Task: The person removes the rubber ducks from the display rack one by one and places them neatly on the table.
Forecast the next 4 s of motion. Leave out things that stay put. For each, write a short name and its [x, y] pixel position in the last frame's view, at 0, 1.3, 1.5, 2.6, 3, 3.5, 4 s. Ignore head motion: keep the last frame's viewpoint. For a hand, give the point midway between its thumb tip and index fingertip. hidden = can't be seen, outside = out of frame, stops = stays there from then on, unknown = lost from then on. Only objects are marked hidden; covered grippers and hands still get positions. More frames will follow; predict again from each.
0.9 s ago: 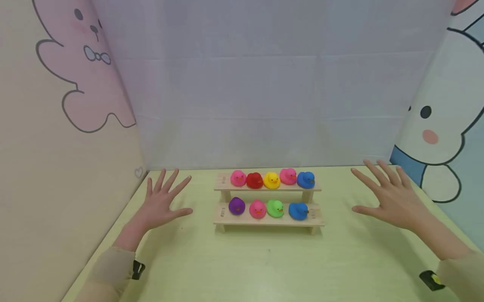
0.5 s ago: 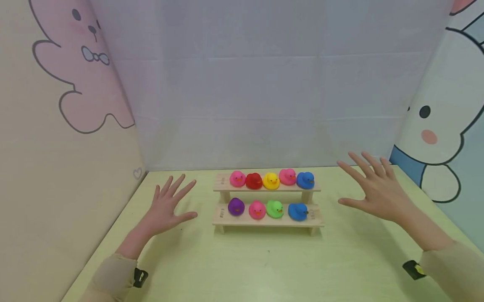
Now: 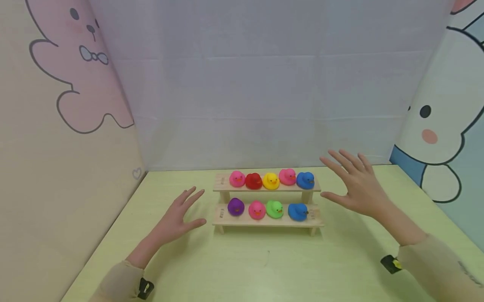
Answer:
left hand: [203, 206] [214, 210] [215, 211] [215, 212] stops
right hand: [321, 176] [307, 179] stops

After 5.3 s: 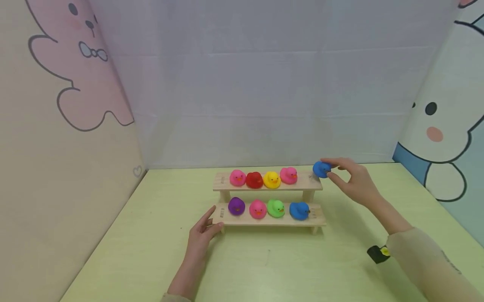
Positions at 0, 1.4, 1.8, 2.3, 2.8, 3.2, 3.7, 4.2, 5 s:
blue rubber duck: [321, 169] [329, 185] [329, 189] stops
right hand: [324, 168] [331, 184] [331, 187] [331, 187] [331, 187] [331, 187] [331, 183] [324, 165] [294, 167]

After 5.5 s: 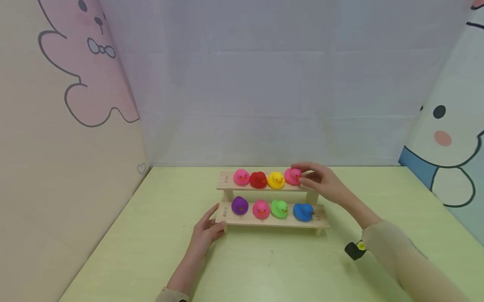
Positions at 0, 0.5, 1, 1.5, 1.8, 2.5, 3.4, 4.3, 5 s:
pink rubber duck: [293, 176] [293, 176] [293, 176] [294, 177] [300, 175] [333, 168] [353, 180] [353, 191] [354, 192]
right hand: [294, 174] [295, 175] [295, 175] [297, 175] [303, 173] [336, 165] [354, 177] [355, 189] [357, 189]

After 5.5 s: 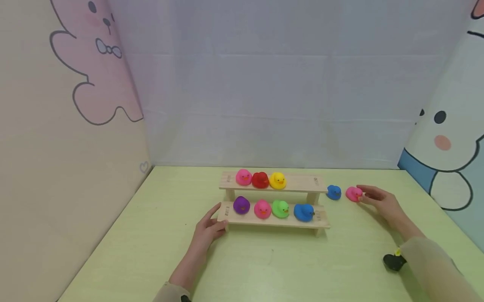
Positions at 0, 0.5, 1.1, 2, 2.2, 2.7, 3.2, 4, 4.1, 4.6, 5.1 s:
right hand: [356, 190] [357, 190] [356, 190] [356, 188] [356, 183] [341, 163] [314, 160] [282, 173] [280, 175] [277, 178] [277, 179]

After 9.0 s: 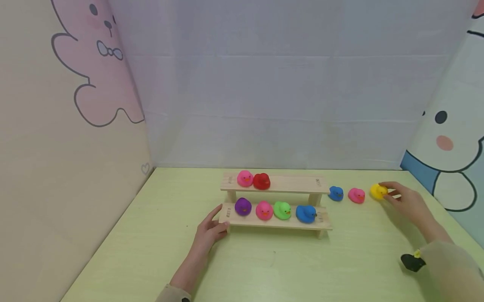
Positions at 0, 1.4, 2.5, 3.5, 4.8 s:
right hand: [380, 192] [381, 195] [381, 195] [377, 187] [331, 161]

